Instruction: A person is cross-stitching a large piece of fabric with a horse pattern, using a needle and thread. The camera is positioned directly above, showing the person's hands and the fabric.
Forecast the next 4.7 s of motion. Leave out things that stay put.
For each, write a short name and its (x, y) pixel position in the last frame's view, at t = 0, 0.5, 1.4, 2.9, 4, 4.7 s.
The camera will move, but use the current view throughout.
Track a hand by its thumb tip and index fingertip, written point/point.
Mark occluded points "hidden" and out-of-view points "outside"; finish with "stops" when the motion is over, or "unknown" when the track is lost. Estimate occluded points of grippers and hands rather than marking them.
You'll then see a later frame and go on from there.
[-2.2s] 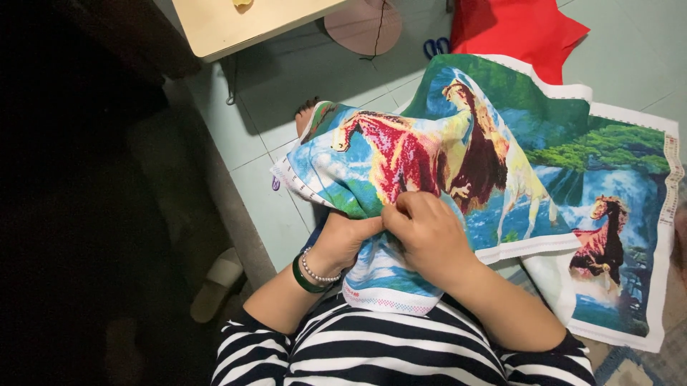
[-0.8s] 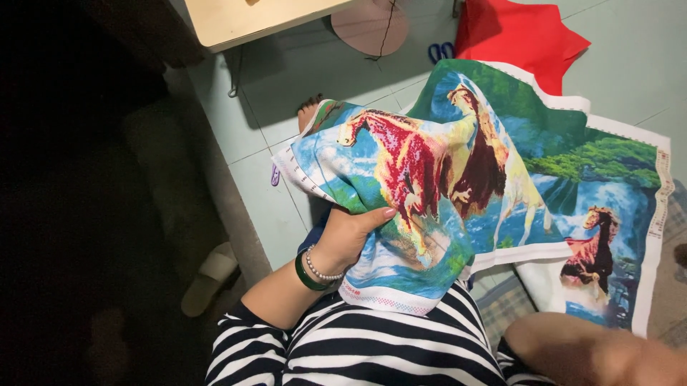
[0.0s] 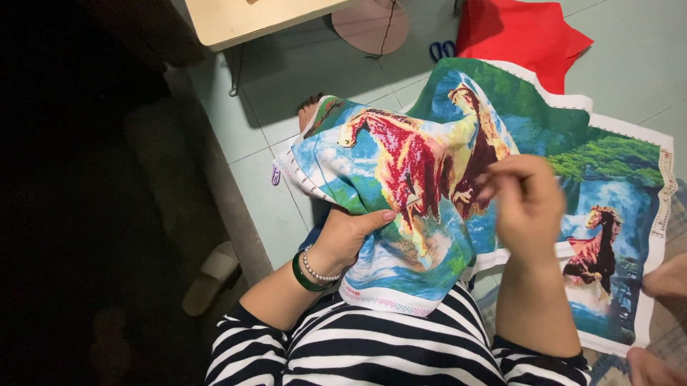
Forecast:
needle with dark thread: (476, 180) (404, 212) (402, 210) hidden (406, 217) (406, 215)
right hand: (502, 171)/(497, 174) (415, 215)/(407, 212) (409, 207)/(404, 209) (393, 230)/(392, 214) (416, 225)/(411, 217) (414, 223)/(407, 215)

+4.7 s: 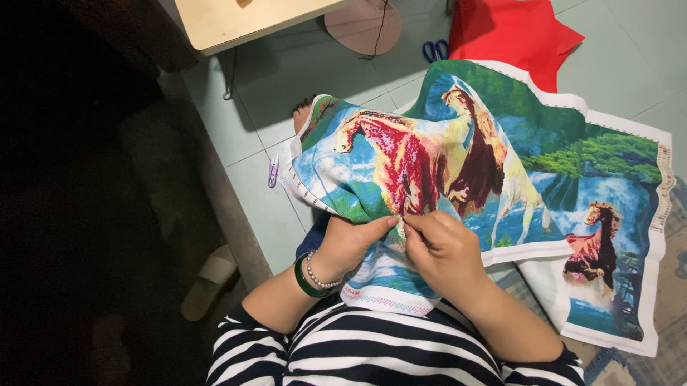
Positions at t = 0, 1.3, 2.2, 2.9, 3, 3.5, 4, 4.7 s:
needle with dark thread: (401, 218) (395, 219) (391, 218) (393, 217) (391, 218) (396, 207) (470, 164) (594, 108)
left hand: (398, 217)/(388, 186) (397, 202)/(389, 181) (400, 203)/(392, 184) (402, 206)/(390, 183) (398, 209)/(386, 185) (392, 217)/(378, 185) stops
right hand: (410, 226)/(403, 218) (394, 225)/(406, 219) (389, 222)/(397, 222) (392, 219)/(401, 220) (389, 223)/(402, 218) (401, 211)/(393, 201) (531, 121)/(530, 131) (673, 123)/(635, 124)

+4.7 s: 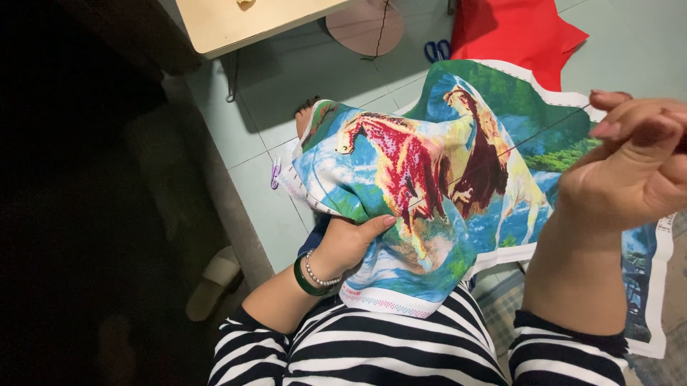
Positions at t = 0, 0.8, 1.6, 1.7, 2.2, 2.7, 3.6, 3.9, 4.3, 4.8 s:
needle with dark thread: (591, 105) (482, 153) (397, 223) (403, 229) (394, 214) (395, 213) (395, 209) stops
left hand: (390, 218)/(379, 183) (390, 216)/(379, 177) (393, 211)/(387, 186) (392, 211)/(385, 185) (392, 213)/(383, 185) (393, 215)/(382, 186) (392, 210)/(384, 183) (393, 209)/(385, 181) stops
right hand: (670, 119)/(633, 120) (510, 132)/(508, 131) (406, 228)/(399, 225) (412, 230)/(405, 228) (404, 216)/(395, 214) (402, 215)/(394, 213) (402, 205)/(397, 207) stops

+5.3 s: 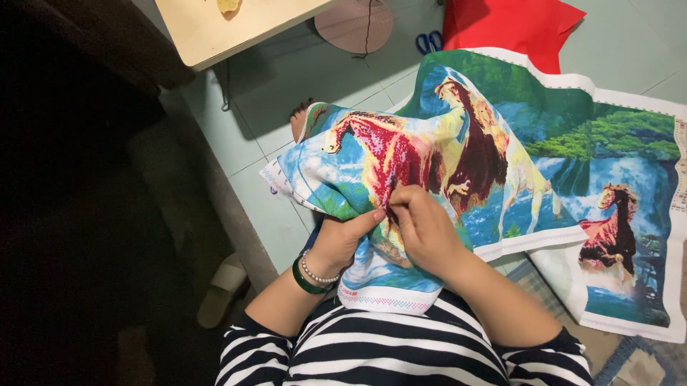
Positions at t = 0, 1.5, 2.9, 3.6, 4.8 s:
left hand: (391, 214)/(381, 183) (377, 209)/(365, 172) (385, 210)/(373, 181) stops
right hand: (396, 206)/(390, 204) (668, 334)/(624, 336) (402, 213)/(391, 207) stops

